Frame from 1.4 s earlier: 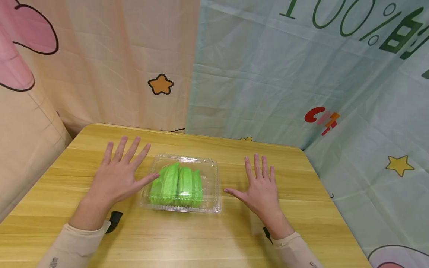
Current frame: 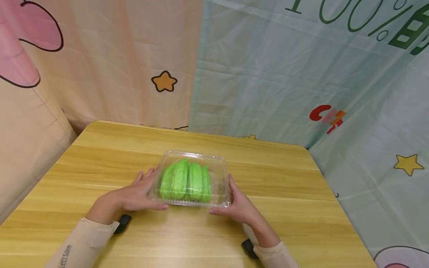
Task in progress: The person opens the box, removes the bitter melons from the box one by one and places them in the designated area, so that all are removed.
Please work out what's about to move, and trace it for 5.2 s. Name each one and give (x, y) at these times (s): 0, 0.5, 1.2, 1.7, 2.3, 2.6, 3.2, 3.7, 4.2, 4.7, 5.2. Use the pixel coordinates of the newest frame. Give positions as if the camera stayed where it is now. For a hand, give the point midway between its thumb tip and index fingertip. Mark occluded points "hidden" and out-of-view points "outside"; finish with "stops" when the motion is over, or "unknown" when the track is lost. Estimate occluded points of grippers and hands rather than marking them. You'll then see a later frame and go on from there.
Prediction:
green bitter melon: (195, 180) (195, 178) (196, 177) (196, 176) (202, 179) (204, 180) stops
green bitter melon: (206, 184) (207, 183) (208, 181) (208, 180) (214, 183) (217, 184) (218, 189) (214, 189) stops
right hand: (219, 192) (220, 190) (220, 188) (219, 189) (220, 190) (221, 190) (222, 193) (225, 187) (222, 173) (213, 171) (207, 173)

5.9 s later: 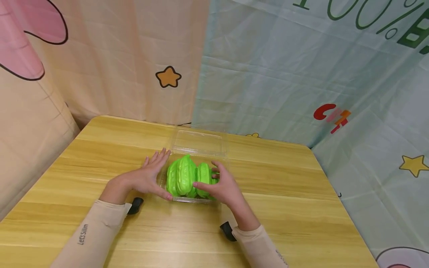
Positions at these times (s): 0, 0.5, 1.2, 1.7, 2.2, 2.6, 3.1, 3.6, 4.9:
green bitter melon: (204, 179) (204, 180) (211, 172) (222, 165) (236, 162) (247, 161) (265, 163) (278, 168) (289, 179)
right hand: (202, 172) (203, 174) (209, 168) (220, 162) (235, 159) (247, 159) (265, 161) (280, 166) (290, 175)

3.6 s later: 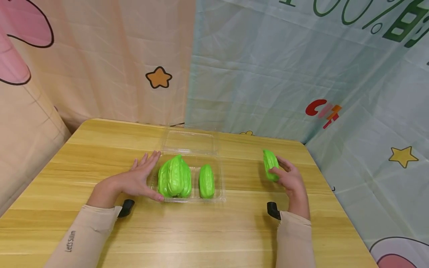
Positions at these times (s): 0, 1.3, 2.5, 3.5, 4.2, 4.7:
green bitter melon: (271, 165) (282, 175) stops
right hand: (272, 163) (283, 172) (284, 151) (246, 152) (223, 158) (212, 164)

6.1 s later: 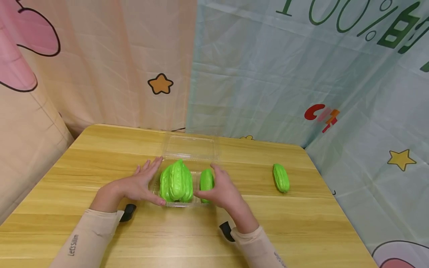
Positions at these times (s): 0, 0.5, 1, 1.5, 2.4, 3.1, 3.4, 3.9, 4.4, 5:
green bitter melon: (207, 184) (204, 184) (202, 185) (203, 184) (203, 184) (208, 177) (217, 172) (230, 168) (243, 168) (259, 171)
right hand: (202, 178) (201, 181) (198, 185) (197, 186) (197, 183) (203, 175) (212, 169) (225, 165) (239, 165) (256, 169)

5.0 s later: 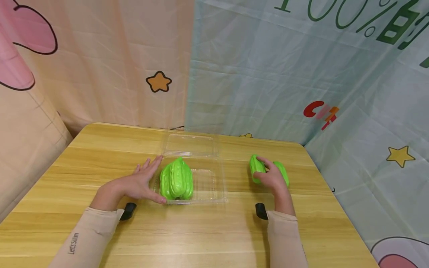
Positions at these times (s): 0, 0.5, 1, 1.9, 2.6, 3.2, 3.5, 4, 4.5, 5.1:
green bitter melon: (257, 169) (265, 172) (267, 175) stops
right hand: (255, 167) (262, 169) (266, 171) (263, 172) (265, 162) (253, 159) (245, 159) (234, 159) (223, 162) (216, 163)

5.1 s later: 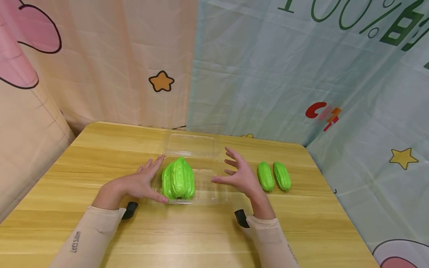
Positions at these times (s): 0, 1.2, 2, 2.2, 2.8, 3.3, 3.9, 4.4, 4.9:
green bitter melon: (179, 178) (179, 178) (179, 178) (181, 180) (180, 181) (180, 178) (196, 167) (218, 158) (238, 159)
right hand: (217, 163) (184, 180) (178, 180) (178, 178) (174, 181) (175, 181) (192, 170) (217, 159) (238, 159)

